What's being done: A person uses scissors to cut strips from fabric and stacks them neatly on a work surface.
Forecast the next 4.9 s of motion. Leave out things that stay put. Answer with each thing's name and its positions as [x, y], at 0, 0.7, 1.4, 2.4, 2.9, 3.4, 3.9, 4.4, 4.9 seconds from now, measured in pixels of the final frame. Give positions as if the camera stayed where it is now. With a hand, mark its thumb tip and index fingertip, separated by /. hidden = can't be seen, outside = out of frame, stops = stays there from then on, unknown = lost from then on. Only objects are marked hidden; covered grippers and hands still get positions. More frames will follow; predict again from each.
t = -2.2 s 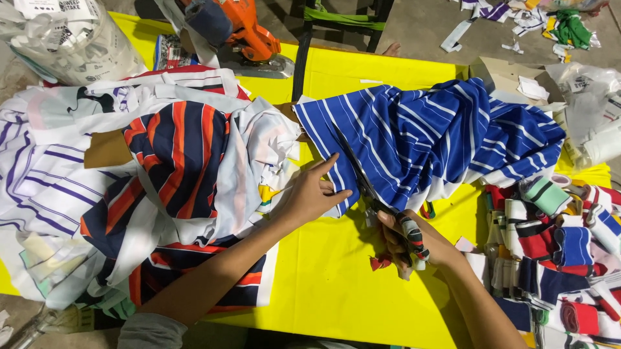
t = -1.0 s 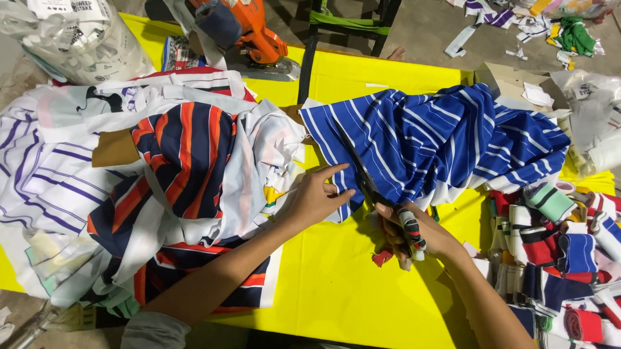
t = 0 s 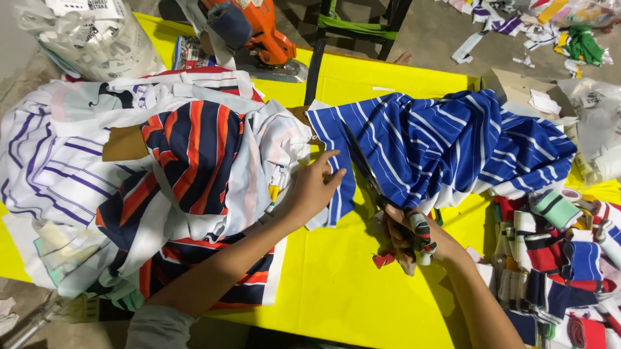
large black scissors with cloth-wrapped handles: [384, 204] [392, 218] [394, 222] [395, 223] [396, 218] [391, 214] stops
blue striped fabric strip with white ends: [342, 174] [346, 191] [345, 196] [341, 198] [342, 199] [344, 193] stops
left hand: [340, 169]/[337, 152] [351, 176]/[330, 149] [347, 185]/[343, 175] [348, 196]/[351, 184] [352, 180]/[322, 178] [343, 173]/[334, 174] [333, 167]/[328, 148] [340, 173]/[344, 169] [338, 182]/[336, 156]
right hand: [382, 208]/[397, 242] [398, 225]/[413, 281] [402, 232]/[424, 291] [399, 237]/[421, 288] [403, 230]/[422, 269] [395, 229]/[414, 263] [390, 227]/[413, 258] [393, 235]/[409, 258] [394, 235]/[413, 265]

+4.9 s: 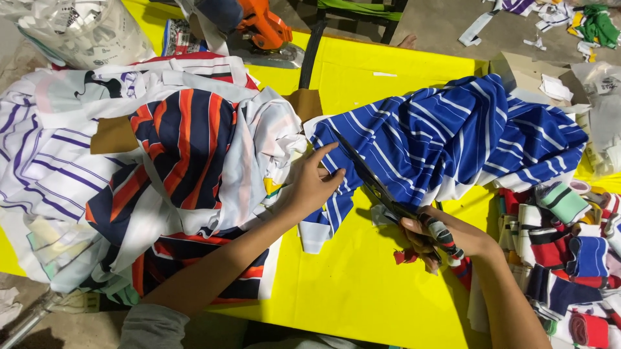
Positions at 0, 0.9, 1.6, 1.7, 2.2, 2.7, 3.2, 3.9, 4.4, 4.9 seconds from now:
large black scissors with cloth-wrapped handles: [393, 205] [392, 203] [389, 203] [389, 203] [389, 201] [389, 201] [387, 200] [383, 197] stops
left hand: [338, 174]/[337, 146] [340, 173]/[315, 133] [341, 178]/[311, 135] stops
right hand: [396, 229]/[415, 260] [396, 223]/[414, 256] [394, 221]/[417, 251] [395, 223]/[416, 253] [394, 217]/[417, 249] [393, 213]/[418, 248] [388, 217]/[413, 252] [384, 213]/[404, 244] [383, 216]/[404, 246] [378, 211]/[400, 242]

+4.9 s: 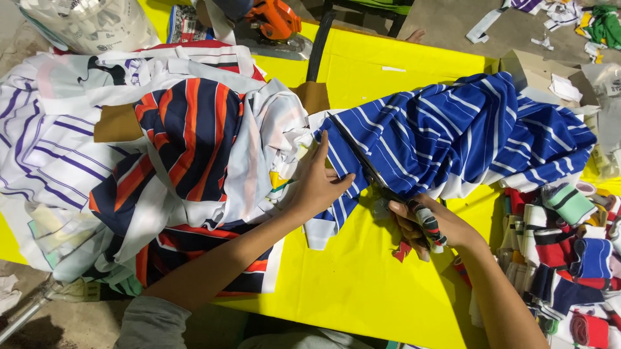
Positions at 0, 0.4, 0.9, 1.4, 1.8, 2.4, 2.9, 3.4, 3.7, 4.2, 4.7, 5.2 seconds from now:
blue striped fabric strip with white ends: [348, 187] [348, 188] [348, 187] [349, 186] [342, 186] [341, 183] [345, 204] [346, 181] stops
left hand: [351, 179]/[321, 132] [351, 179]/[322, 133] [353, 182]/[327, 132] [342, 164]/[338, 135] [337, 150]/[338, 144] [318, 134]/[322, 116] [449, 170]/[403, 169] [346, 139]/[325, 135] [342, 155]/[334, 124] [336, 131]/[328, 119] [335, 140]/[343, 129] [335, 139]/[330, 126]
right hand: [387, 207]/[408, 240] [386, 208]/[410, 239] [388, 207]/[407, 245] [387, 203]/[411, 231] [393, 203]/[414, 235] [393, 210]/[411, 238] [390, 215]/[414, 242] [389, 208]/[394, 244] [385, 203]/[389, 242] [387, 205]/[396, 244] [388, 207]/[405, 243] [396, 204]/[417, 238]

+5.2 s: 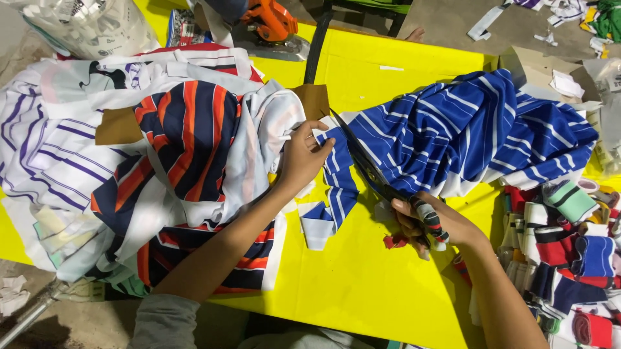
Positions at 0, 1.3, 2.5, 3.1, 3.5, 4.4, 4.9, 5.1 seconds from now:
large black scissors with cloth-wrapped handles: [386, 190] [384, 189] [381, 188] [380, 189] [379, 187] [376, 186] stops
left hand: [331, 139]/[325, 126] [339, 137]/[335, 123] [339, 138]/[334, 115] stops
right hand: [391, 203]/[413, 237] [394, 203]/[404, 237] [389, 203]/[402, 239] [385, 205]/[406, 241] [387, 203]/[405, 242] [385, 205]/[399, 240] stops

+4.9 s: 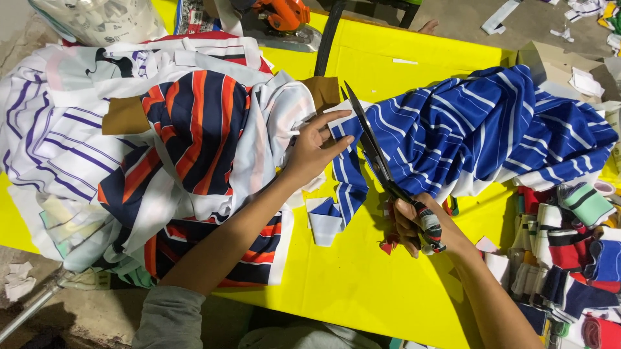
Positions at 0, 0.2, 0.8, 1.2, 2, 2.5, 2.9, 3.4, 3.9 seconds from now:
large black scissors with cloth-wrapped handles: [390, 184] [389, 184] [386, 185] [387, 183] [410, 172] [428, 152] [436, 154] stops
blue striped fabric strip with white ends: [350, 178] [350, 178] [350, 179] [350, 179] [350, 179] [354, 183] [376, 185] [388, 190] [398, 177]
left hand: [351, 140]/[348, 112] [353, 139]/[350, 111] [353, 138]/[350, 111] [355, 140]/[353, 113] [347, 137]/[332, 99] [365, 151]/[356, 108] [391, 167]/[391, 125] [390, 171]/[390, 150] [403, 190]/[380, 213]
right hand: [397, 200]/[410, 237] [397, 202]/[409, 237] [391, 201]/[410, 236] [391, 200]/[408, 235] [394, 199]/[413, 219] [421, 206]/[432, 193] [383, 211]/[374, 196] [423, 182]/[412, 157] [449, 164]/[431, 145]

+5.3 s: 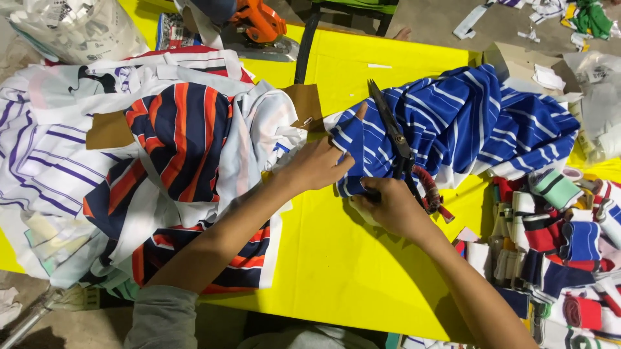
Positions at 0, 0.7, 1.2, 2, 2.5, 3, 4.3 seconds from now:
blue striped fabric strip with white ends: [352, 155] [375, 163] [363, 134] [346, 144] [341, 150] [341, 153] [342, 164]
left hand: [356, 158]/[347, 165] [358, 108]/[348, 126] [352, 97]/[338, 97] [334, 195]/[337, 190] [336, 211]/[346, 197] [337, 211]/[346, 198] [330, 91]/[321, 72]
right hand: [359, 203]/[354, 196] [374, 208]/[376, 163] [357, 185]/[368, 138] [356, 204]/[348, 191] [360, 224]/[354, 214] [353, 225]/[350, 219] [345, 238]/[351, 230]

